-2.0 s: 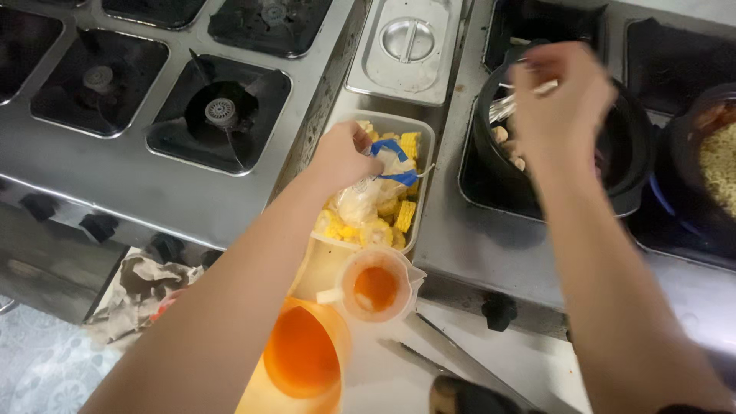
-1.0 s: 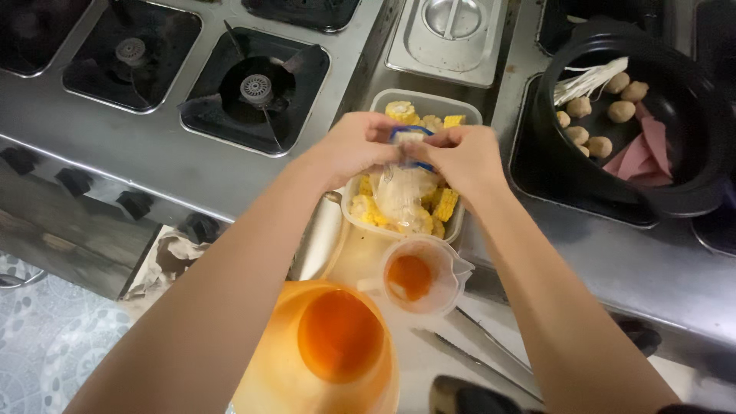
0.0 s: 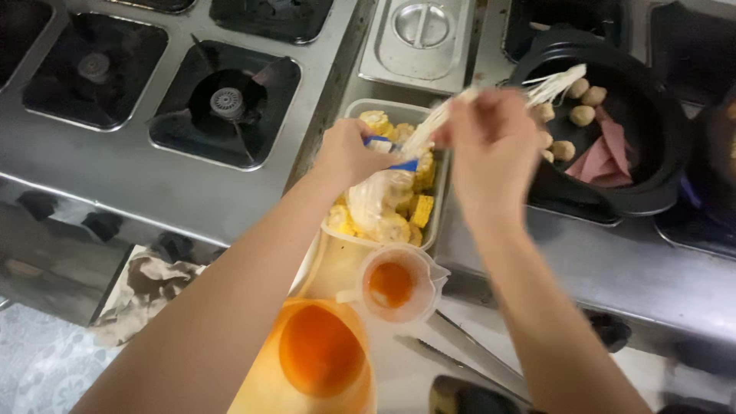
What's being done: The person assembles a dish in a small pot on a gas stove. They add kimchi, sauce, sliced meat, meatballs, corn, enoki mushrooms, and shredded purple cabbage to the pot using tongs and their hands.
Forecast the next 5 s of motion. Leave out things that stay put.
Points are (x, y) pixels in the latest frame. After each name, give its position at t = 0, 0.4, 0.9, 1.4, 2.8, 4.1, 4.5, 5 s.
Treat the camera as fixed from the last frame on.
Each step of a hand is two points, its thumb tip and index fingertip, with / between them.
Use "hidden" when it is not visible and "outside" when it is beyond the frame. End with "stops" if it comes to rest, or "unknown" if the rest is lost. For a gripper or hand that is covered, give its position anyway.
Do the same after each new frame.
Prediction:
clear plastic enoki bag with blue top: (377, 190) (373, 192) (370, 197) (367, 202) (366, 196) stops
bunch of white enoki mushrooms: (435, 122) (550, 84) (523, 97) (558, 92) (558, 92) hidden hidden hidden
piece of corn on the cob: (375, 122) (375, 122) (375, 122) (378, 127) (575, 119) (567, 132) hidden hidden
left hand: (390, 161)/(370, 143) (388, 166)/(371, 146) (379, 168)/(365, 155) (366, 167)/(360, 151) (575, 157)/(571, 133) (572, 248)/(586, 205) (580, 286)/(551, 207) (558, 387)/(529, 298)
right hand: (465, 105)/(470, 110) (597, 56)/(601, 64) (540, 89)/(546, 81) (390, 141)/(398, 117) (567, 124)/(585, 115) (632, 183)/(615, 153) (604, 254)/(690, 178) (599, 375)/(725, 316)

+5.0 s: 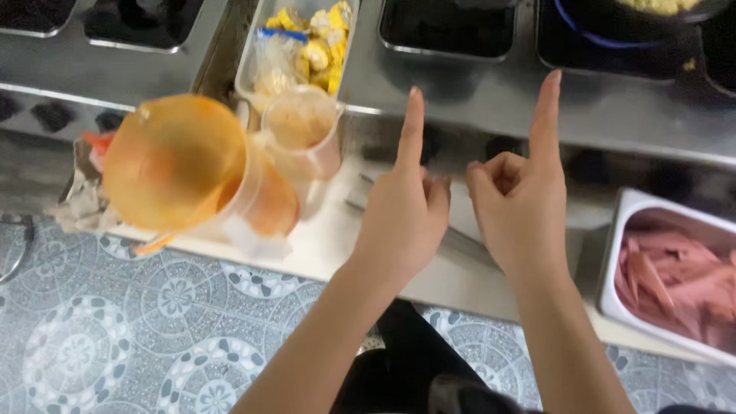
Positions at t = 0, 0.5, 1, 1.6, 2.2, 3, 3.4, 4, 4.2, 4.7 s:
left hand: (441, 186)/(402, 99) (468, 332)/(436, 222) (631, 368)/(608, 255) outside outside outside outside outside outside outside
right hand: (479, 174)/(564, 81) (490, 292)/(533, 225) (642, 325)/(628, 282) outside outside outside outside outside outside outside

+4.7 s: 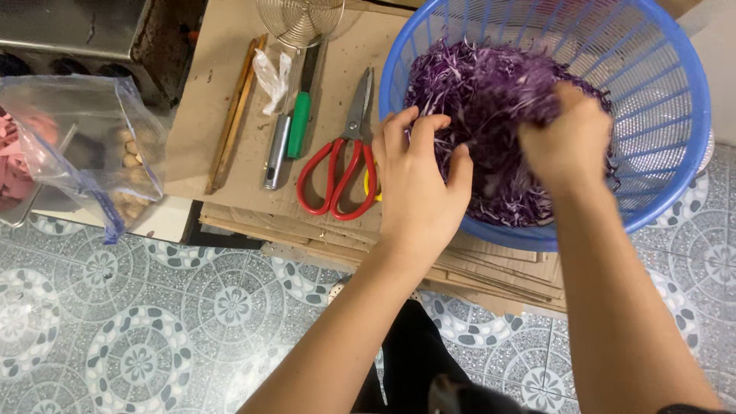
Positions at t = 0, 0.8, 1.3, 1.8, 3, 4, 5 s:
handful of shredded purple cabbage: (515, 98) (647, 7) outside outside outside outside outside
left hand: (461, 151)/(443, 121) (451, 48)/(462, 70) (477, 64)/(508, 96) (497, 91)/(482, 103) outside outside outside
right hand: (516, 122)/(535, 95) outside outside outside outside outside outside

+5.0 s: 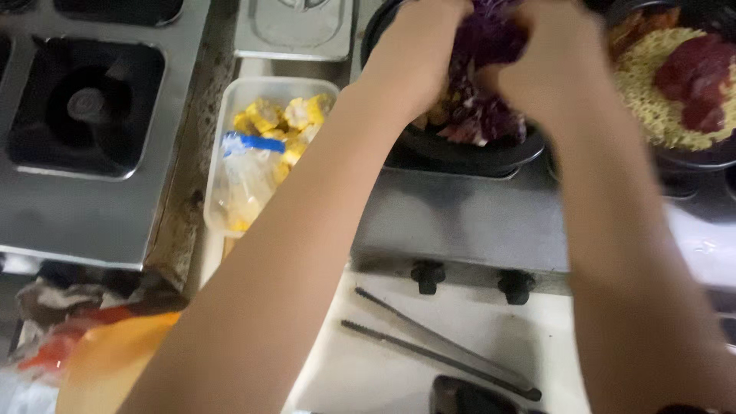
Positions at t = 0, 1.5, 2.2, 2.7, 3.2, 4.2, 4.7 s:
handful of shredded purple cabbage: (483, 69) (470, 75) (495, 64) (531, 57) (524, 65) (561, 21) (603, 21)
left hand: (442, 37)/(463, 8) (425, 41)/(447, 26) (423, 55)/(440, 27) (480, 81)/(464, 61) (468, 19)/(459, 19) (436, 36)/(439, 22) (457, 100)/(469, 74)
right hand: (482, 83)/(498, 34) (496, 104)/(503, 54) outside outside unknown

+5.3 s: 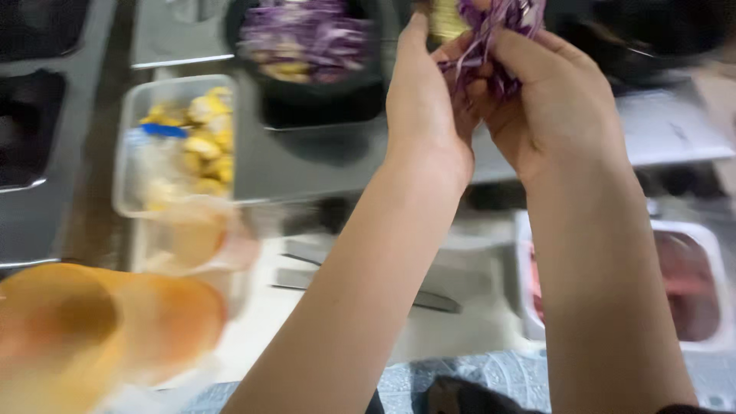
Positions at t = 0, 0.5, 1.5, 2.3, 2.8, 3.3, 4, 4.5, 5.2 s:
handful of shredded purple cabbage: (492, 48) outside outside hidden hidden hidden hidden hidden hidden
rectangular steel lid: (186, 16) (186, 16) (186, 16) (186, 16) (186, 16) (186, 16) (198, 18) (237, 52) (34, 86)
left hand: (418, 18)/(472, 34) outside outside outside (403, 392)/(409, 357) (145, 112)/(166, 128) (150, 41)/(161, 56) (167, 51)/(178, 63) outside
right hand: (504, 28)/(495, 24) outside outside outside (426, 351)/(403, 336) (183, 117)/(175, 118) (183, 16)/(200, 14) (232, 39)/(244, 42) (43, 105)/(37, 81)

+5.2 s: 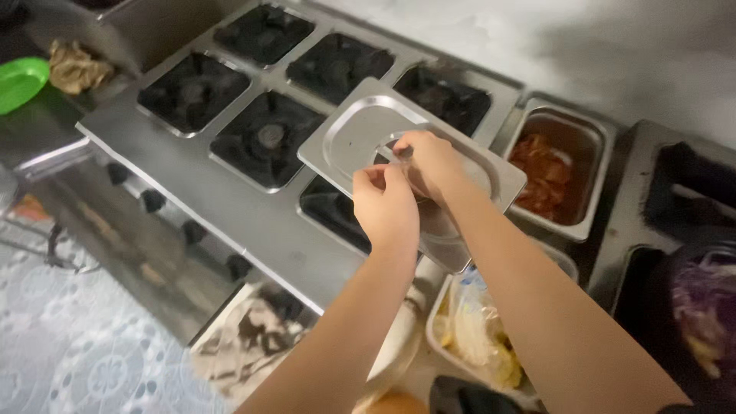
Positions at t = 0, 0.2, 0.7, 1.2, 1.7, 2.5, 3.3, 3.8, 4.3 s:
rectangular steel lid: (408, 163) (394, 188) (394, 193) (396, 218) stops
metal tongs: outside outside outside outside outside (569, 236) (565, 204) (578, 222) (617, 268)
piece of kimchi: hidden hidden hidden hidden hidden hidden (519, 191) (532, 173) (566, 180)
left hand: (394, 164)/(392, 170) (382, 177)/(378, 185) (397, 188)/(391, 198) (482, 205)/(477, 206) (701, 413)/(669, 394) (493, 212)/(495, 225) (539, 264)/(543, 272) (534, 267)/(541, 276) (521, 265)/(528, 274)
right hand: (393, 170)/(401, 150) (382, 188)/(386, 173) (399, 186)/(397, 173) (565, 308)/(557, 303) outside (567, 256)/(588, 257) (591, 217)/(590, 207) (588, 244)/(589, 246) (615, 297)/(608, 287)

